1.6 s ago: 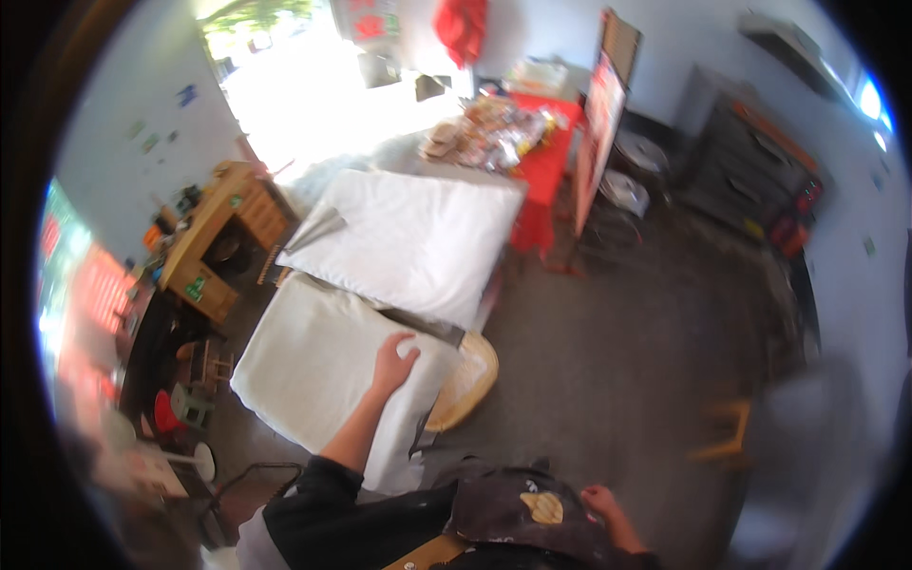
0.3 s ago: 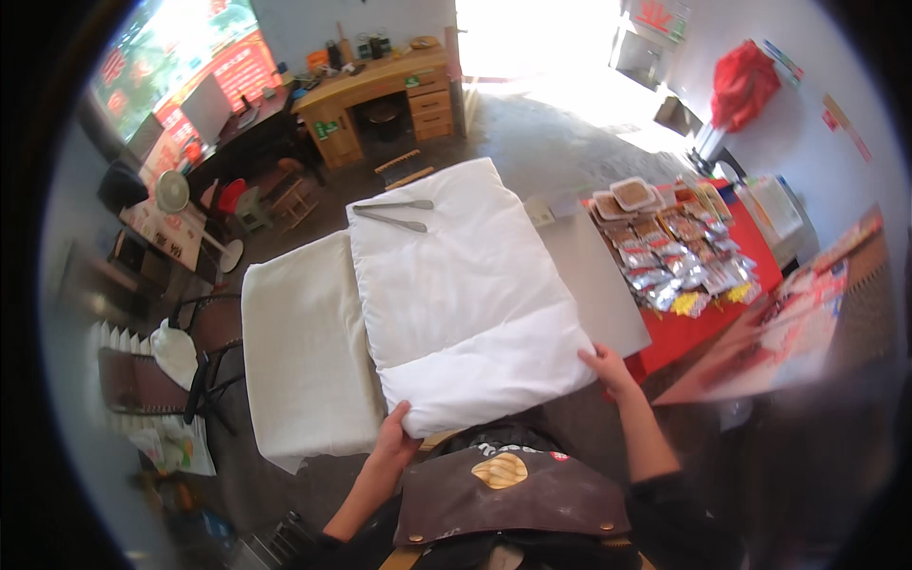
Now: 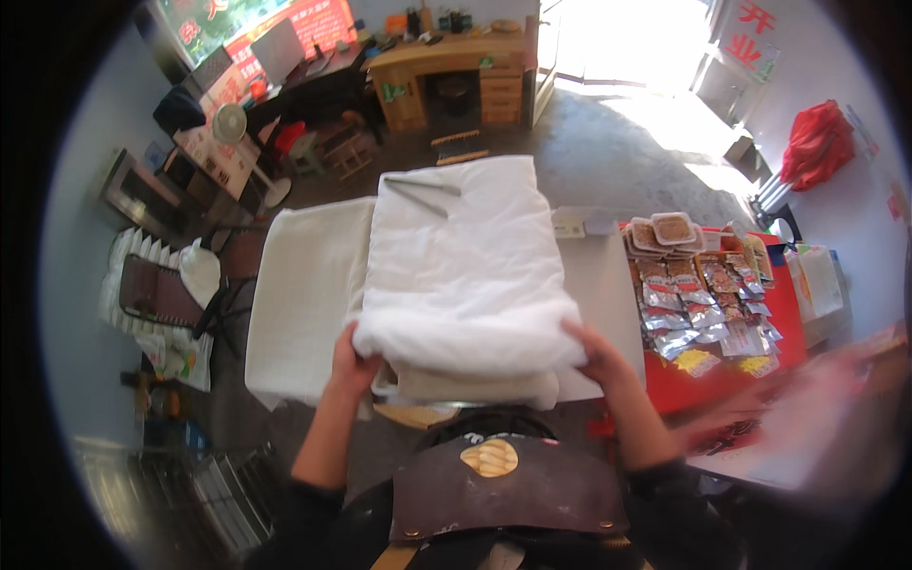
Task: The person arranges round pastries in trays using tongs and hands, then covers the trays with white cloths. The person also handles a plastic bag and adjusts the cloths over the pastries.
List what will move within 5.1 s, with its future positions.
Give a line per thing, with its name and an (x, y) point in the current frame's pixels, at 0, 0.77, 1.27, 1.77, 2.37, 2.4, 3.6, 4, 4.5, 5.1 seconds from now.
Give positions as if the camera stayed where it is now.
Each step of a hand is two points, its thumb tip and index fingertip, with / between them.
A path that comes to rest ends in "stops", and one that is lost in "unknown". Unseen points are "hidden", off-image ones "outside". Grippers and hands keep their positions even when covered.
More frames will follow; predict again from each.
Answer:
white quilted cover: (463, 274) (463, 176) stops
thin cream cloth: (470, 388) (463, 343) (479, 341) (464, 253) (471, 245) stops
left hand: (354, 318)/(372, 311) (406, 387)/(391, 371) (428, 384)/(417, 368) (359, 230)/(364, 219) (411, 338)/(411, 326) (412, 339)/(411, 327) (436, 334)/(419, 311) (439, 347)/(425, 307) (437, 347)/(426, 311) (413, 376)/(408, 341)
right hand: (562, 317)/(549, 314) (559, 391)/(550, 395) (578, 377)/(580, 375) (568, 231)/(557, 221) (491, 341)/(489, 337) (491, 342)/(490, 338) (471, 322)/(485, 294) (492, 319)/(507, 295) (507, 316)/(527, 290) (480, 349)/(477, 342)

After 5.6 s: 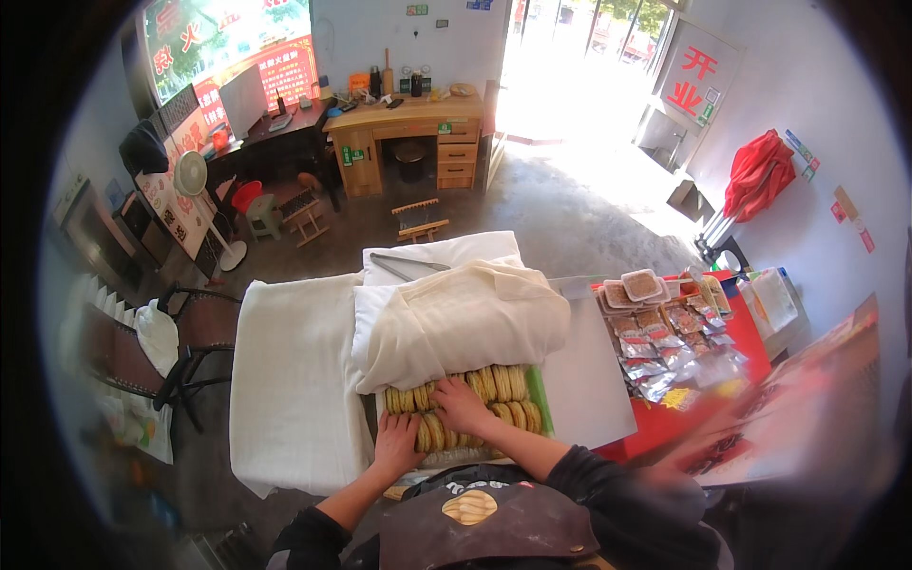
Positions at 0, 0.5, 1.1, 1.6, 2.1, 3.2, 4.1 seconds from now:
pair of round golden pastries: (406, 432) (406, 431) (416, 409) (446, 397) (438, 397) (447, 389) (447, 389)
left hand: (422, 454)/(417, 415) (416, 450)/(414, 415) (423, 431)/(411, 391) (451, 418)/(440, 375) (442, 417)/(439, 377) (443, 409)/(434, 373) (428, 447)/(421, 414)
right hand: (441, 410)/(435, 398) (451, 403)/(441, 380) (440, 406)/(428, 372) (455, 406)/(441, 378) (455, 410)/(441, 381) (465, 391)/(477, 364) (502, 388)/(507, 368)

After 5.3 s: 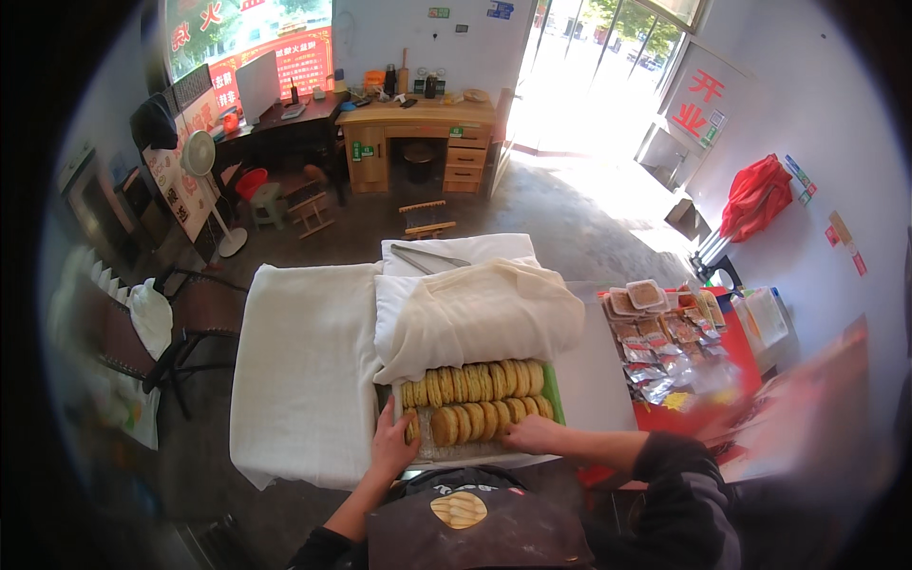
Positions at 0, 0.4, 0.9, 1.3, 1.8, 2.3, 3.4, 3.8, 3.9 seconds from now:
round golden pastry: (513, 440) (443, 434) (425, 427) stops
left hand: (417, 438)/(413, 416) (415, 439)/(411, 413) (418, 440)/(411, 411) (420, 442)/(408, 408) (419, 445)/(407, 408) (415, 443)/(409, 406) (443, 344)/(448, 308) (446, 316)/(444, 299) (447, 311)/(444, 293)
right hand: (517, 445)/(513, 442) (447, 425)/(450, 411) (447, 424)/(449, 406) (425, 444)/(416, 413) (485, 408)/(501, 382) (503, 414)/(523, 390) (497, 359)/(490, 350) (479, 364)/(478, 350) (483, 357)/(485, 338)

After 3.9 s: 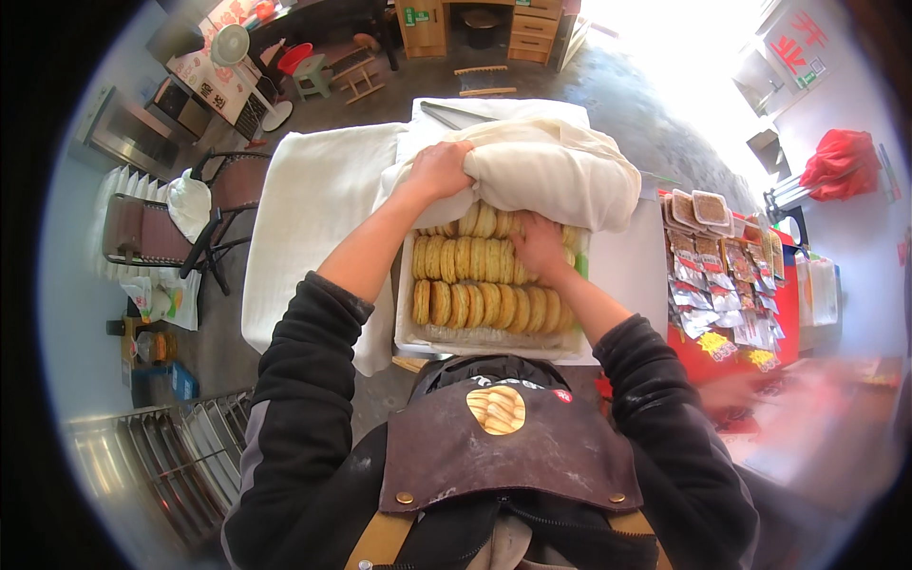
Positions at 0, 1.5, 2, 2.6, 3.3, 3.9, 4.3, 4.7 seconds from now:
thin cream cloth: (524, 171) (534, 175) (531, 175) (521, 184) (526, 185) (523, 190) stops
left hand: (473, 177)/(474, 158) (469, 192)/(468, 168) (471, 196)/(470, 173) (474, 210)/(470, 184) (471, 222)/(468, 190) (435, 220)/(411, 187) (432, 214)/(394, 192) (431, 206)/(394, 180)
right hand: (514, 234)/(521, 213) (518, 213)/(526, 194) (505, 229)/(510, 206) (506, 226)/(521, 203) (510, 229)/(520, 211) (584, 251)/(585, 246) (565, 264)/(561, 250) (528, 288)/(528, 282)

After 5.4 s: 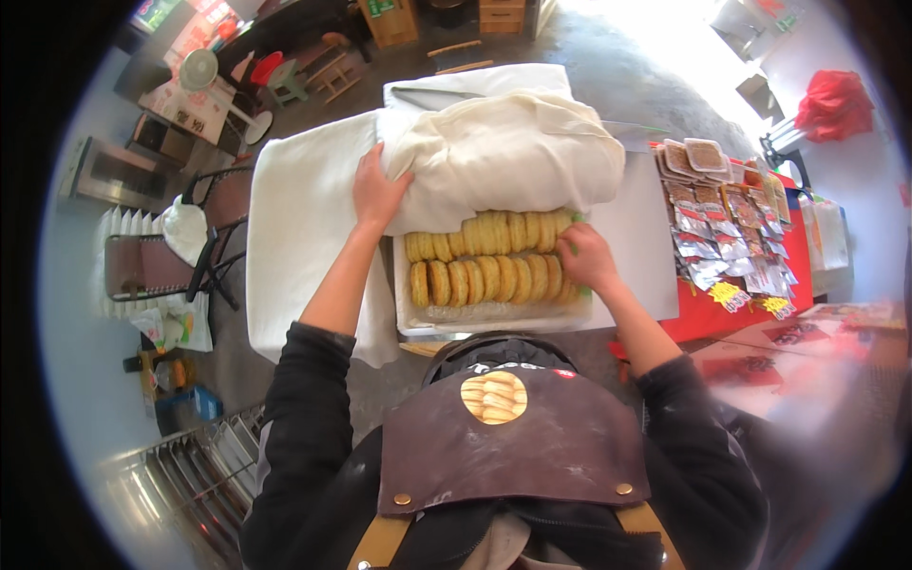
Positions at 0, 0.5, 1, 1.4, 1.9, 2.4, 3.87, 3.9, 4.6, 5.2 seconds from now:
left hand: (411, 173)/(382, 145) (408, 166)/(386, 139) (408, 168)/(384, 138) (419, 253)/(397, 229) (451, 301)/(419, 270) (462, 290)/(423, 267) (457, 289)/(423, 254) (456, 290)/(421, 256) (458, 297)/(419, 254) (445, 300)/(423, 263)
right hand: (562, 245)/(563, 242) (583, 253)/(585, 243) (590, 138)/(617, 117) (508, 304)/(500, 259) (490, 305)/(478, 258) (496, 303)/(481, 262) (481, 298)/(474, 254) (482, 297)/(476, 254) (530, 311)/(543, 310) (553, 286)/(552, 282)

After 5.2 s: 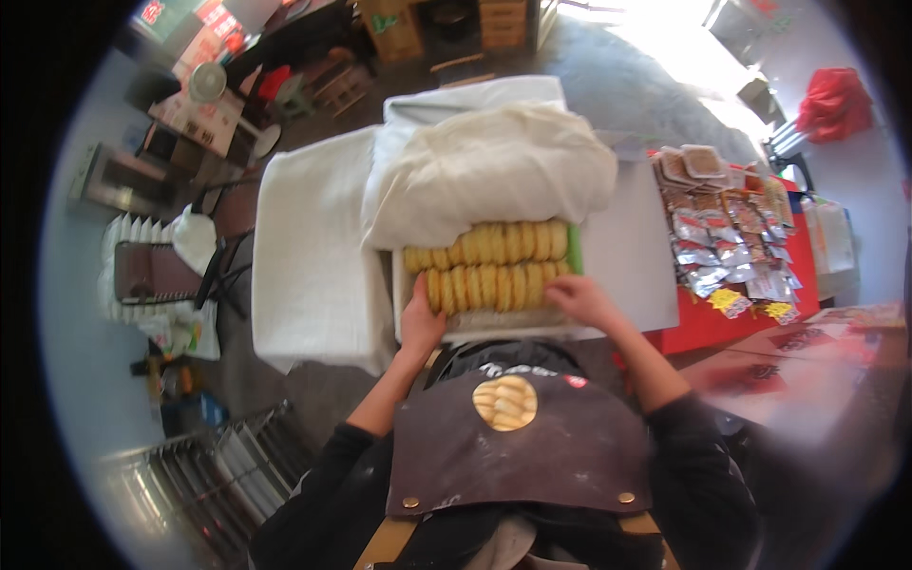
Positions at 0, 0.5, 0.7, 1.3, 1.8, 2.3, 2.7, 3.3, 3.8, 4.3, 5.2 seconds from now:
white quilted cover: (482, 97) (482, 97) (482, 97) (482, 97) (483, 99) (486, 99) (485, 99) (489, 99) (474, 98) (494, 236) (489, 217)
left hand: (443, 310)/(422, 274) (441, 315)/(422, 284) (442, 317)/(423, 288) (401, 255)/(381, 229) (400, 183)/(376, 163) (394, 182)/(381, 173) (393, 182)/(382, 174) (402, 179)/(376, 172) (385, 192)/(375, 165) (400, 341)/(401, 331) (418, 264)/(435, 257)
right hand: (548, 295)/(549, 292) (561, 294)/(560, 287) (564, 292)/(562, 286) (610, 202)/(610, 198) (569, 150)/(584, 131) (493, 322)/(506, 329) (494, 324)/(503, 324) (523, 233)/(532, 222) (579, 141)/(587, 139) (622, 337)/(611, 333) (568, 304)/(575, 299)

